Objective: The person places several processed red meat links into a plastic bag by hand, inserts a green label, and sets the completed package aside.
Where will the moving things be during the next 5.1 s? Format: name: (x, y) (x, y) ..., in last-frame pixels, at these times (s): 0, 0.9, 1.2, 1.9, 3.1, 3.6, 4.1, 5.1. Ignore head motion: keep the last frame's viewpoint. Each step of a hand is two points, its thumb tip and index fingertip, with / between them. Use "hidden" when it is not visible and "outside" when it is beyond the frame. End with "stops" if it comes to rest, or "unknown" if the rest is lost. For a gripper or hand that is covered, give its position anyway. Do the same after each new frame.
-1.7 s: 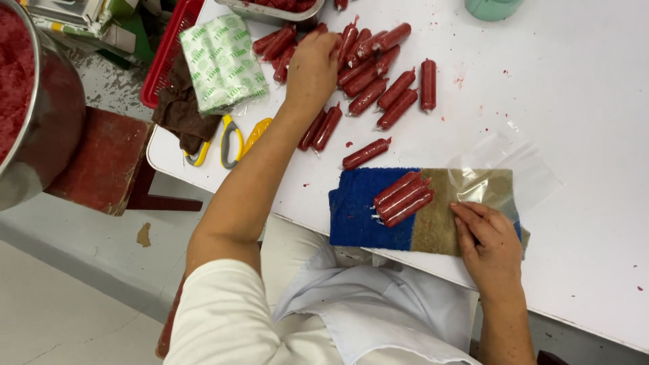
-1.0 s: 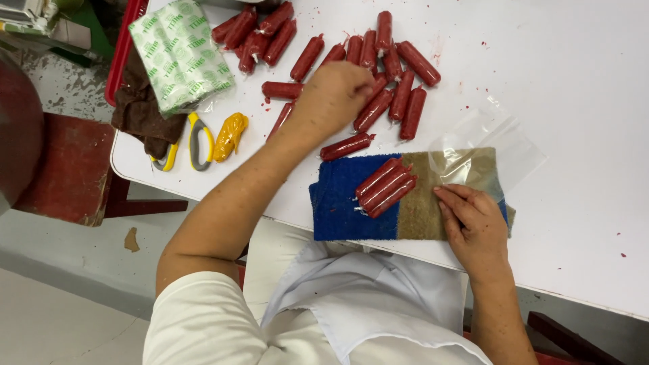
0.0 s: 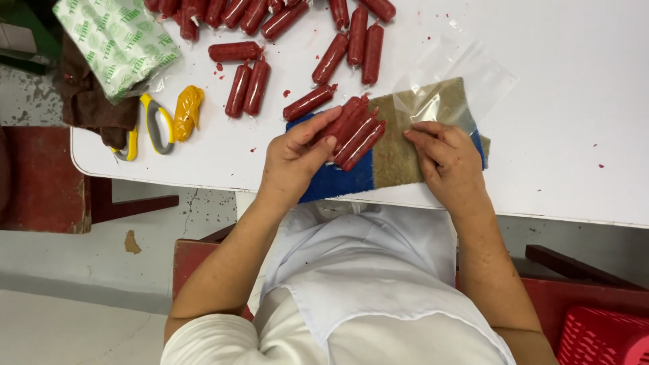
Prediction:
clear plastic bag: (454, 89) (454, 83) (453, 83) (454, 85) (454, 140) (469, 147) (438, 163) (382, 143)
bunch of three red meat links: (356, 138) (356, 138) (356, 138) (356, 138) (392, 195) (377, 184) (386, 177) (398, 146)
red meat link: (379, 6) (379, 6) (379, 6) hidden (392, 173) (375, 166) (379, 152) (385, 126)
red meat link: (340, 120) (365, 135) hidden hidden (280, 58) stops
left hand: (336, 139)/(335, 111) (353, 151)/(353, 120) (306, 57)/(311, 40) unknown
right hand: (417, 141)/(405, 134) (415, 142)/(403, 132) (414, 140)/(401, 131) (422, 144)/(408, 133) (418, 188)/(416, 145) (406, 198)/(391, 156) (383, 201)/(373, 164) (431, 143)/(427, 129)

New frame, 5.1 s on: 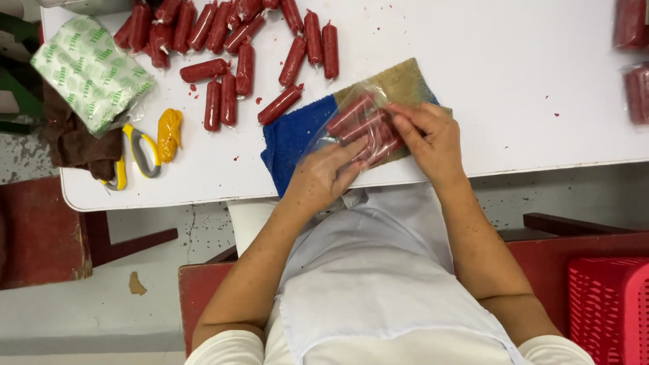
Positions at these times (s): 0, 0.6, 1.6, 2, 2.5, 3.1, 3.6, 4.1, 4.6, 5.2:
clear plastic bag: (353, 132) (347, 138) (344, 139) (356, 132) (357, 132) (357, 132) (358, 135) (350, 138) (345, 144) (364, 140)
red meat link: (313, 38) (313, 38) (260, 180) (339, 146) (344, 146) (353, 139) (350, 143) (346, 145) (339, 151) (354, 150)
left hand: (362, 164)/(366, 142) (304, 175)/(309, 168) (261, 192)/(254, 174) (332, 162)/(327, 152) (342, 160)/(339, 150) (330, 161)/(346, 137) (312, 150)/(326, 153) (318, 157)/(326, 160) (283, 175)/(266, 140) (331, 162)/(316, 140)
right hand: (394, 120)/(388, 108) (389, 74)/(363, 60) (401, 119)/(392, 75) (397, 133)/(380, 95) (399, 132)/(381, 94) (404, 130)/(384, 94) (406, 126)/(387, 91) (401, 130)/(384, 91) (383, 163)/(384, 105) (375, 188)/(366, 155)

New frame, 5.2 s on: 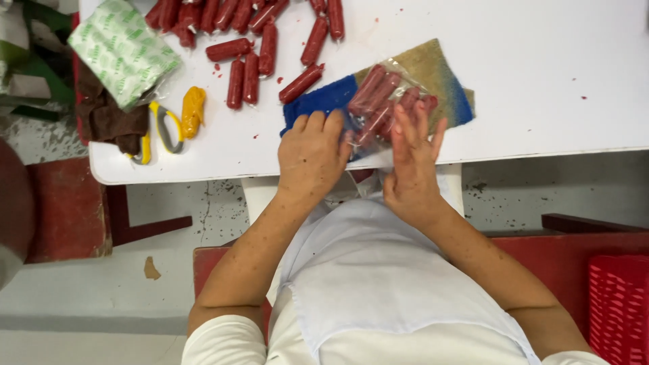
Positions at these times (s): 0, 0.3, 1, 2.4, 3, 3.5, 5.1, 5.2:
clear plastic bag: (385, 112) (385, 120) (380, 115) (408, 101) (382, 110) (392, 102) (362, 101) (362, 101)
bunch of three red meat links: (393, 106) (392, 109) (385, 100) (410, 88) (394, 111) (405, 99) (385, 100) (385, 100)
red meat link: (366, 89) (358, 101) (353, 106) (379, 61) (397, 72) (412, 80) (386, 69) (386, 69)
red meat link: (375, 122) (384, 118) (381, 96) (408, 79) hidden hidden (385, 99) (385, 99)
left hand: (350, 138)/(336, 115) (347, 166)/(340, 166) (361, 168)/(353, 171) (410, 117)/(406, 85) (368, 106)/(319, 76) (364, 87)/(334, 59) (288, 137)/(294, 125) (288, 136)/(283, 120)
right hand: (394, 163)/(388, 122) (362, 183)/(360, 144) (376, 133)/(370, 111) (383, 155)/(380, 151) (393, 105)/(387, 72) (382, 146)/(372, 104) unknown

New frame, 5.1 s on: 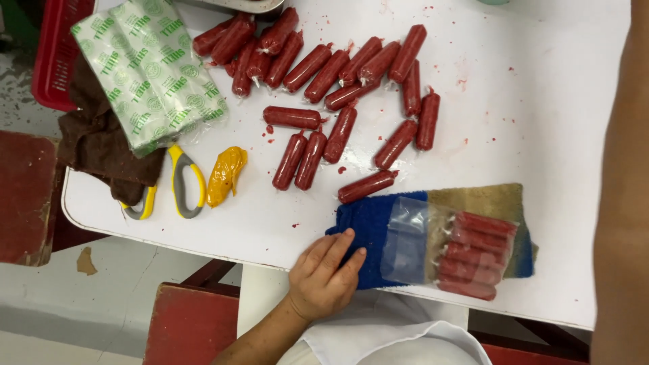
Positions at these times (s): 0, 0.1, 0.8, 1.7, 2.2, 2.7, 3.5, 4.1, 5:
clear plastic bag: (449, 248) (449, 248) (458, 259) (456, 251) (455, 252) (455, 256) (443, 251) (495, 260) (512, 290)
bunch of three red meat links: (475, 258) (475, 258) (486, 271) (486, 261) (483, 261) (485, 267) (474, 263) (497, 265) (509, 297)
red meat link: (485, 224) (485, 224) (497, 238) (490, 226) (487, 225) hidden hidden hidden hidden
red meat link: (474, 255) (474, 255) (485, 269) (486, 258) (484, 259) hidden hidden hidden hidden
green printed paper label: hidden hidden (372, 219) (489, 260) (486, 261) (485, 267) (472, 264) (505, 289) hidden
left hand: (354, 266)/(363, 252) (355, 265)/(355, 247) (363, 222)/(358, 221) (417, 225)/(425, 241) (372, 226)/(368, 224) (398, 267)/(393, 256) (363, 292)/(366, 270) (482, 285)/(481, 258) (488, 308)/(513, 295)

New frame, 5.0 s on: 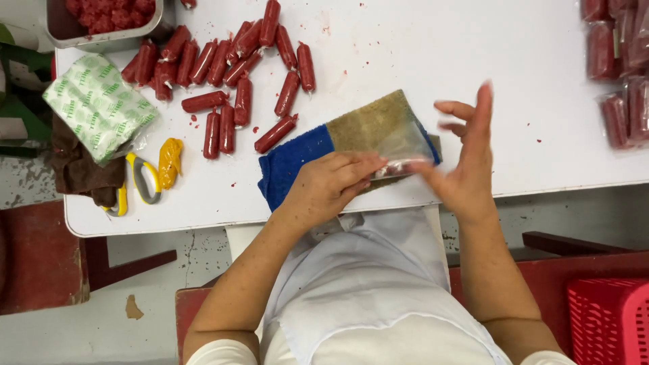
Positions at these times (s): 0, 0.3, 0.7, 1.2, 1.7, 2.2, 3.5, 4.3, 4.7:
clear plastic bag: (390, 162) (383, 162) (554, 141) outside hidden hidden hidden hidden hidden
bunch of three red meat links: (390, 168) (383, 163) (545, 144) outside hidden hidden hidden hidden hidden
red meat link: (275, 134) (275, 134) (275, 134) (275, 134) (275, 134) (275, 134) (275, 134) (275, 134) (266, 121)
green printed paper label: hidden hidden (547, 141) outside hidden hidden hidden hidden hidden
clear plastic bag: hidden hidden hidden hidden hidden hidden (345, 147) (363, 108) (359, 114)
clear plastic bag: hidden hidden hidden hidden hidden hidden (359, 127) (484, 82) (484, 82)
left hand: (372, 181)/(381, 161) (363, 180)/(360, 154) (360, 175)/(365, 154) (362, 169)/(368, 156) (220, 162)/(216, 168) (131, 128)/(106, 109) (257, 153)/(336, 145) (348, 137)/(344, 140) (270, 126)/(270, 104)
right hand: (408, 159)/(477, 94) (390, 179)/(433, 107) (589, 131)/outside outside (513, 125)/(514, 111) (419, 210)/(409, 201) (391, 131)/(430, 63) (368, 134)/(373, 97) (342, 162)/(346, 137)

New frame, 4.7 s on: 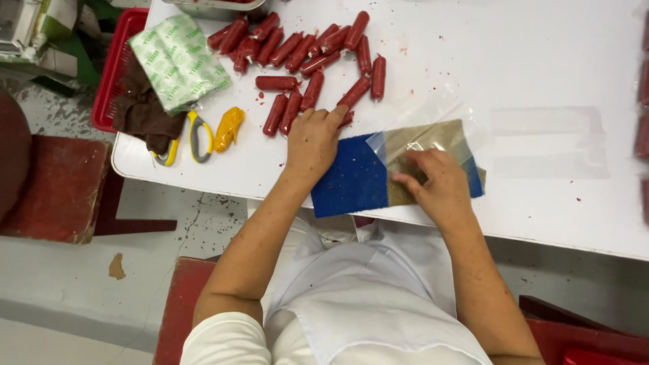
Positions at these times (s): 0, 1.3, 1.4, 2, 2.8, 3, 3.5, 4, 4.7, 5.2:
red meat link: (312, 90) (340, 72) (330, 88) (320, 90) (320, 90) (320, 90) (320, 90) (320, 90) (322, 83) (363, 162)
red meat link: (335, 122) (362, 173) (362, 173) (362, 173) (362, 173) (362, 173) (362, 173) (371, 176) stops
red meat link: (363, 55) (363, 55) (363, 55) (356, 67) (361, 132) stops
red meat link: (319, 63) hidden hidden hidden (319, 59) (322, 59) (342, 133) (366, 161) stops
clear plastic bag: (424, 137) (453, 133) (451, 131) (454, 132) (451, 133) (450, 134) (450, 133) (448, 134) (447, 129) (448, 128)
left hand: (337, 127)/(344, 107) (339, 67)/(347, 42) (329, 66)/(336, 63) (357, 69)/(359, 40) (302, 69)/(308, 64) (311, 66)/(313, 63) (338, 147)/(332, 132) (376, 185)/(369, 156) (314, 94)/(324, 71) (362, 177)/(359, 153)
right hand: (395, 177)/(406, 155) (427, 169)/(410, 160) (429, 168)/(409, 160) (429, 163)/(412, 153) (428, 164)/(411, 155) (425, 162)/(409, 154) (410, 162)/(408, 151) stops

